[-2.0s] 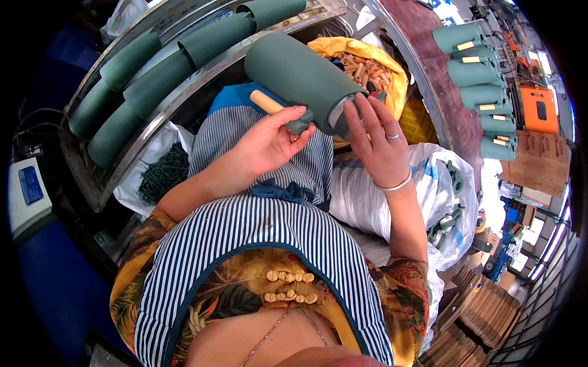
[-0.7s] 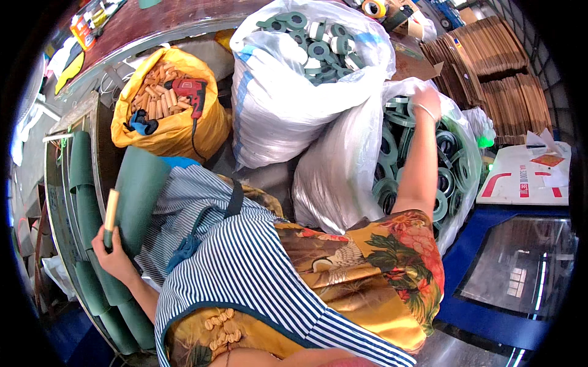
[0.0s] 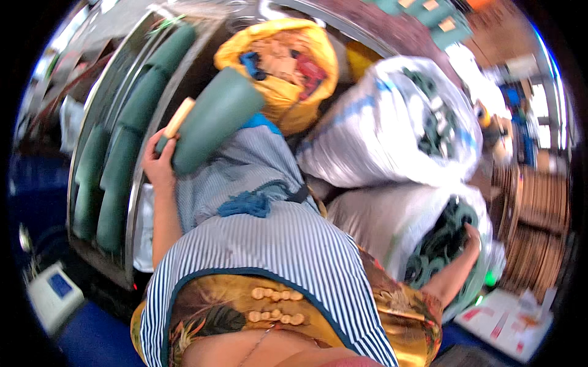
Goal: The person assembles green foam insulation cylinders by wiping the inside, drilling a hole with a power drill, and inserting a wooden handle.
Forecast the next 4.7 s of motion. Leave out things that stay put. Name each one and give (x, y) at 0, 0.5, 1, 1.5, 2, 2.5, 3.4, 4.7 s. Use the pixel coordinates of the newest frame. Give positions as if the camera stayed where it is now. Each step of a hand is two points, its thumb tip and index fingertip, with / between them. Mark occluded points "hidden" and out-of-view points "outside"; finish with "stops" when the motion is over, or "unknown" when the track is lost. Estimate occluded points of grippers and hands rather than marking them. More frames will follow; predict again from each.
green cylinder with wooden handle: (214, 119) (183, 131) (187, 116) (189, 119) (196, 151) (190, 123) (203, 167) (385, 15)
green and silver collar ring: hidden hidden hidden hidden hidden hidden (159, 196) (412, 1)
round green base cap: hidden (238, 69) (246, 67) (258, 63) (257, 112) (251, 68) hidden hidden
left hand: (172, 140)/(166, 128) (139, 175)/(130, 162) (126, 144)/(126, 130) (121, 136)/(127, 127) (127, 128)/(138, 122) (156, 169)/(142, 149) (206, 198)/(208, 191) (201, 99)/(208, 83)
right hand: (464, 221)/(465, 224) (247, 77)/(234, 53) (258, 123)/(252, 62) (274, 85)/(261, 56) (279, 196)/(247, 149) (255, 66)/(231, 62) (238, 116)/(228, 132) (401, 21)/(394, 25)

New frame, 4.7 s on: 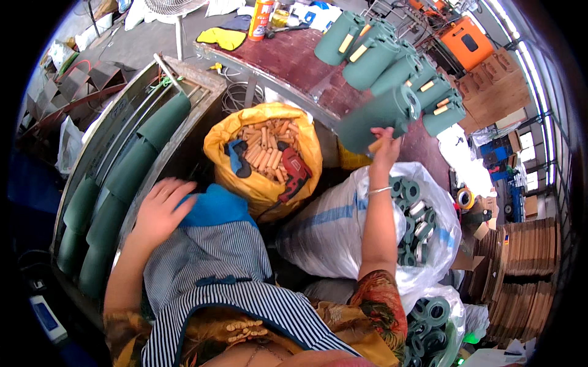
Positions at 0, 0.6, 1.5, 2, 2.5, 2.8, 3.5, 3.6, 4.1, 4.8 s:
green cylinder body: hidden hidden (158, 346) (165, 341) (150, 315) (144, 320) (87, 147) (96, 130) (122, 121) (128, 119)
green cylinder body: (81, 204) (81, 204) (81, 204) (81, 204) (81, 204) (81, 204) (81, 204) (81, 204) (81, 204) (49, 191)
left hand: (185, 212)/(192, 200) (153, 342)/(154, 343) (172, 357)/(172, 349) outside/(174, 360) (160, 315)/(158, 303) (152, 319)/(154, 307) (75, 172)/(78, 169) (83, 149)/(83, 148) (112, 135)/(108, 139) (41, 179)/(36, 174)
right hand: (391, 129)/(385, 130) (308, 108)/(314, 99) (187, 225)/(166, 223) (172, 328)/(153, 326) (170, 325)/(150, 318) (164, 323)/(142, 330) (220, 226)/(215, 207) (230, 234)/(226, 219) (233, 234)/(231, 229) (228, 233)/(227, 228)

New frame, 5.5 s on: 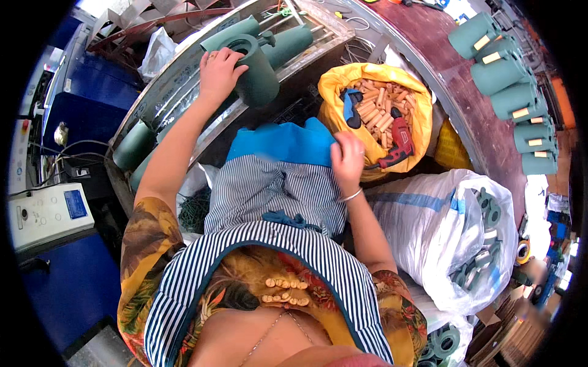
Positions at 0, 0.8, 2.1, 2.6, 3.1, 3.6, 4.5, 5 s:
green cylinder body: (252, 71) (257, 72) (275, 137) (293, 142) (287, 161) (289, 160) (284, 173) (286, 171)
blue wiping cloth: (351, 107) (347, 92) (337, 141) (373, 116) (354, 99) stops
red power drill: (400, 139) (400, 139) (400, 139) (400, 139) (402, 140) (398, 161) (340, 179) (330, 179)
left hand: (248, 68)/(243, 57) (264, 48)/(253, 43) (215, 137)/(237, 142) (256, 172)/(253, 159) (242, 188)/(241, 176) (243, 184)/(242, 172) (255, 183)/(249, 175) (258, 186)/(250, 177)
right hand: (335, 144)/(339, 135) (351, 82)/(349, 81) (344, 95)/(313, 74) (392, 97)/(372, 95) (404, 148)/(408, 153) (399, 173)/(397, 171) (378, 188)/(359, 191) (368, 187)/(353, 195)

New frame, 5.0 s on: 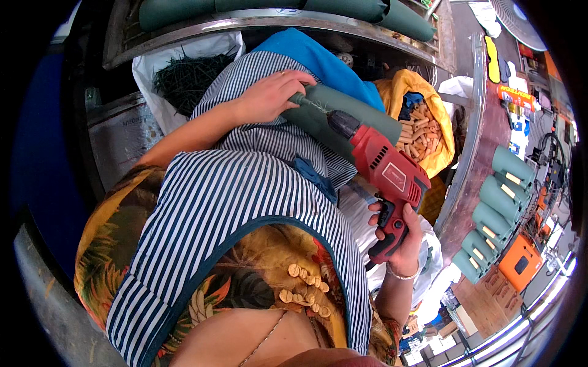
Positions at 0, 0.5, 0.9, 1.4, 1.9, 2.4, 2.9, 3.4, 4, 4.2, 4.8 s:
green cylinder body: (342, 120) (344, 122) (349, 129) (349, 128) (346, 130) (350, 131) (353, 130) (347, 138) (350, 145) stops
red power drill: (388, 170) (390, 169) (396, 177) (397, 175) (392, 174) (391, 172) (385, 167) (432, 217) (407, 179) stops
left hand: (294, 106)/(299, 94) (297, 106)/(302, 95) (311, 120)/(314, 105) (305, 121)/(307, 106) (303, 120)/(305, 107) (309, 120)/(309, 106) (312, 115)/(313, 104) (301, 113)/(307, 100) (312, 112)/(313, 105) (312, 116)/(318, 113) (307, 116)/(315, 111)
right hand: (412, 203)/(387, 193) (414, 202)/(389, 193) (421, 210)/(398, 202) (418, 211)/(397, 201) (412, 210)/(393, 200) (408, 211)/(391, 201) (403, 209)/(385, 198) (430, 254)/(414, 234) (397, 183)/(394, 175) (399, 189)/(405, 195) (430, 160)/(436, 158)

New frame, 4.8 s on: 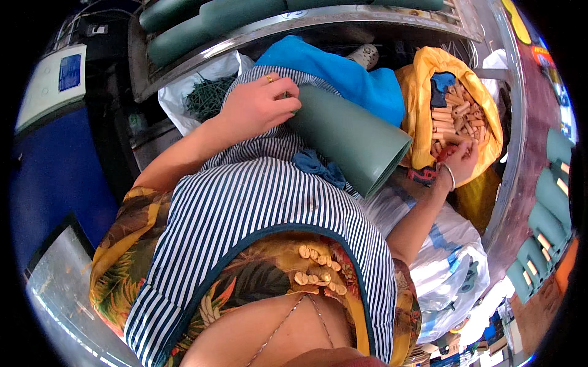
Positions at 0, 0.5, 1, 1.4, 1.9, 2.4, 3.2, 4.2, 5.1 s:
green cylinder body: (349, 136) (342, 136) (340, 140) (331, 136) (344, 135) (356, 175) (367, 95) (369, 72) (442, 55)
wooden handle: (457, 139) (368, 151) (368, 145) (376, 146) (338, 143) (307, 154) (316, 81) (312, 83) (326, 13)
green and silver collar ring: hidden hidden hidden hidden hidden hidden (440, 301) (405, 147) hidden
left hand: (289, 114)/(293, 107) (292, 117)/(295, 110) (300, 117)/(301, 109) (307, 87)/(333, 65) (299, 136)/(308, 114) (294, 152)/(305, 131) (320, 94)/(327, 96) (340, 97)/(354, 102) (337, 55)/(348, 28)
right hand: (465, 142)/(474, 140) (377, 165)/(399, 147) (377, 159)/(401, 144) (381, 158)/(403, 147) (346, 162)/(359, 144) (306, 166)/(317, 150) (446, 305)/(444, 309) (394, 169)/(436, 134) (418, 221)/(428, 214)

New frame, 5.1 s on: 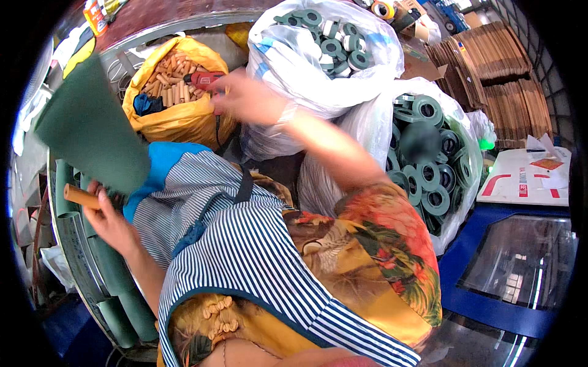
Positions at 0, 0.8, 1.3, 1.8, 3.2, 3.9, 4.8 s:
green cylinder body: (94, 130) (154, 184) (133, 210) (131, 200) (144, 205) (180, 16) hidden
wooden handle: (83, 197) (125, 201) (116, 238) (92, 201) (123, 210) hidden hidden
round green base cap: hidden (261, 106) (137, 147) (139, 137) (159, 145) hidden hidden
left hand: (102, 191)/(92, 185) (132, 227)/(120, 222) (126, 264)/(114, 259) (87, 228)/(92, 215) (123, 238)/(107, 232) (189, 38)/(206, 19) (317, 312)/(317, 310)
right hand: (212, 103)/(216, 94) (273, 92)/(271, 76) (140, 140)/(127, 136) (165, 161)/(138, 135) (157, 136)/(151, 150) (199, 45)/(197, 39) (175, 36)/(171, 29)

